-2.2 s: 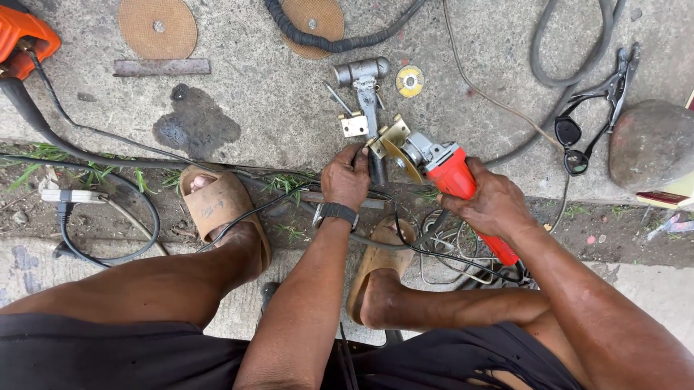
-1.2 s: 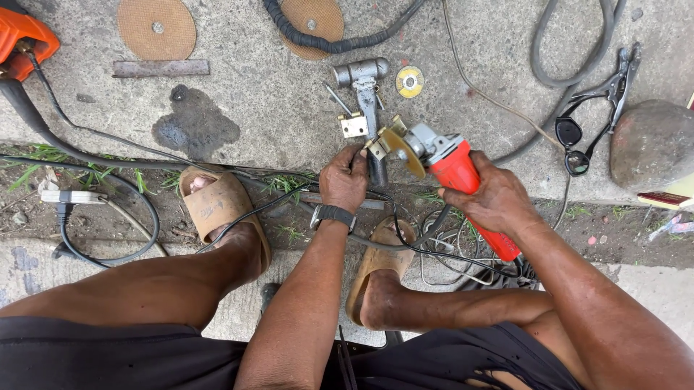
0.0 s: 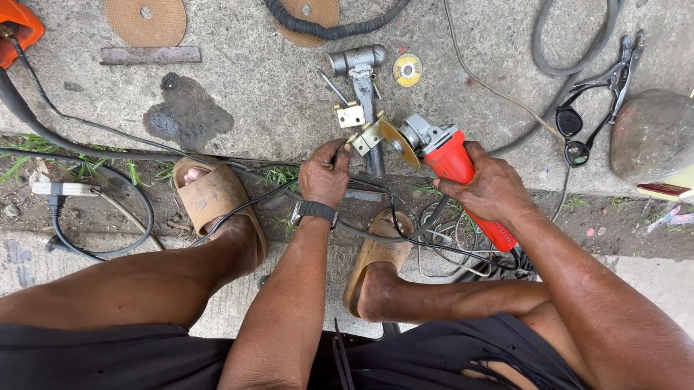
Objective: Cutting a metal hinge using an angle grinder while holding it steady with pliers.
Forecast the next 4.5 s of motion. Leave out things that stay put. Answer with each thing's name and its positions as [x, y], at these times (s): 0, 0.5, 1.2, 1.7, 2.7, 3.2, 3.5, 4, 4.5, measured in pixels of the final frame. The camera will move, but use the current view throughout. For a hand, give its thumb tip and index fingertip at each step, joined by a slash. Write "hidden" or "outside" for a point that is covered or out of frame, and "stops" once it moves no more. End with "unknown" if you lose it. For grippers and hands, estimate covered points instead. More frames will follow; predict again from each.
red angle grinder: [452, 161] [452, 160] [447, 152] [484, 140] [455, 161] [453, 156] [451, 152] [450, 150] [455, 158]
right hand: [438, 183]/[460, 156] [438, 181]/[460, 154] [433, 175]/[457, 147] [463, 160]/[489, 133] [440, 182]/[463, 155] [438, 177]/[462, 150] [434, 173]/[460, 147] [435, 172]/[458, 143] [440, 182]/[464, 155]

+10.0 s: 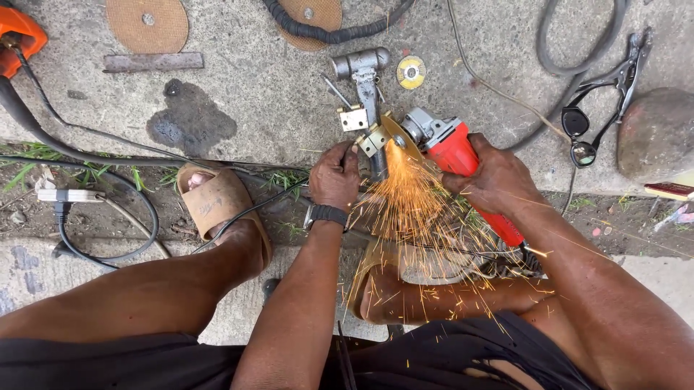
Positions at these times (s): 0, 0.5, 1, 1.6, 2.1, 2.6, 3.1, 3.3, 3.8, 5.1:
red angle grinder: [457, 155] [455, 155] [473, 155] [457, 164] [454, 163] [453, 160] [451, 159] [451, 163] [514, 137] outside
brass hinge with pin: [373, 142] [375, 140] [381, 131] [377, 138] [376, 137] [377, 137] [376, 136] [377, 137] [301, 102] [290, 114]
left hand: [351, 150]/[352, 144] [349, 148]/[351, 142] [363, 144]/[357, 143] [362, 141]/[363, 139] [363, 141]/[363, 140] [364, 142]/[364, 142] [362, 143]/[363, 142] [362, 141]/[363, 140] [294, 120]/[297, 115] [579, 329]/[619, 311]
right hand: [444, 177]/[469, 145] [446, 177]/[468, 146] [451, 176]/[483, 144] [442, 187]/[468, 157] [441, 185]/[466, 157] [439, 184]/[464, 154] [440, 183]/[468, 149] [441, 186]/[465, 155] [490, 137]/[502, 115] outside

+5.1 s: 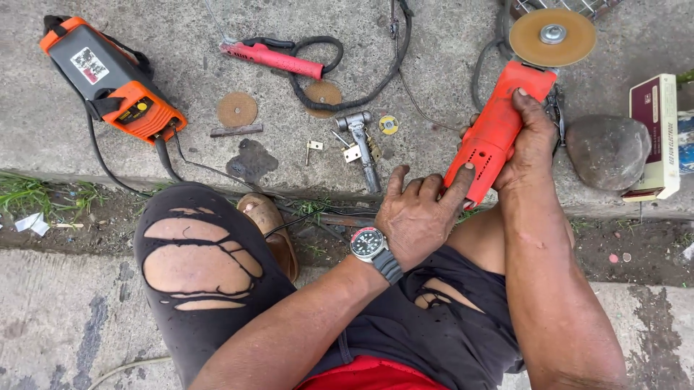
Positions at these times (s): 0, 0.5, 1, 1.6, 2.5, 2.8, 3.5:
red angle grinder: [505, 114] [573, 76] [458, 174] [451, 175] stops
left hand: [460, 194]/[464, 168] [291, 81]/[284, 55] [283, 106]/[273, 67] [293, 123]/[281, 92] [293, 126]/[283, 91] [305, 111]/[298, 81] [295, 97]/[286, 69]
right hand: [513, 95]/[515, 95] [582, 60]/[577, 43] [459, 167]/[450, 164] [451, 168]/[445, 166] [450, 164]/[453, 157] [461, 145]/[464, 137] [360, 155]/[351, 141]

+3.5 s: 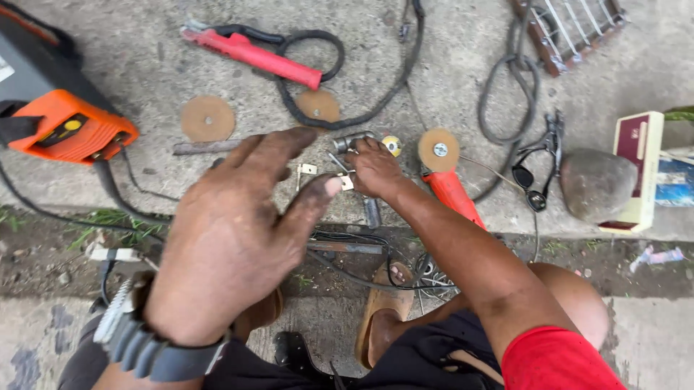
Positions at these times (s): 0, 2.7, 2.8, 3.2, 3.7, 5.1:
brass hinge with pin: [346, 182] [358, 191] [359, 187] [361, 195] [396, 172] [430, 240]
metal locking pliers: [550, 141] [638, 220] [557, 269] [566, 250] [484, 260] [410, 262]
left hand: [327, 184]/[312, 135] [347, 194]/[344, 179] [348, 190]/[345, 182] [345, 194]/[345, 187] [381, 183]/[364, 181] [406, 234]/[390, 211]
right hand: [359, 177]/[349, 160] [633, 233]/[620, 218] [603, 240]/[562, 230] [546, 266]/[524, 235] [472, 276]/[465, 241] [408, 288]/[410, 262]

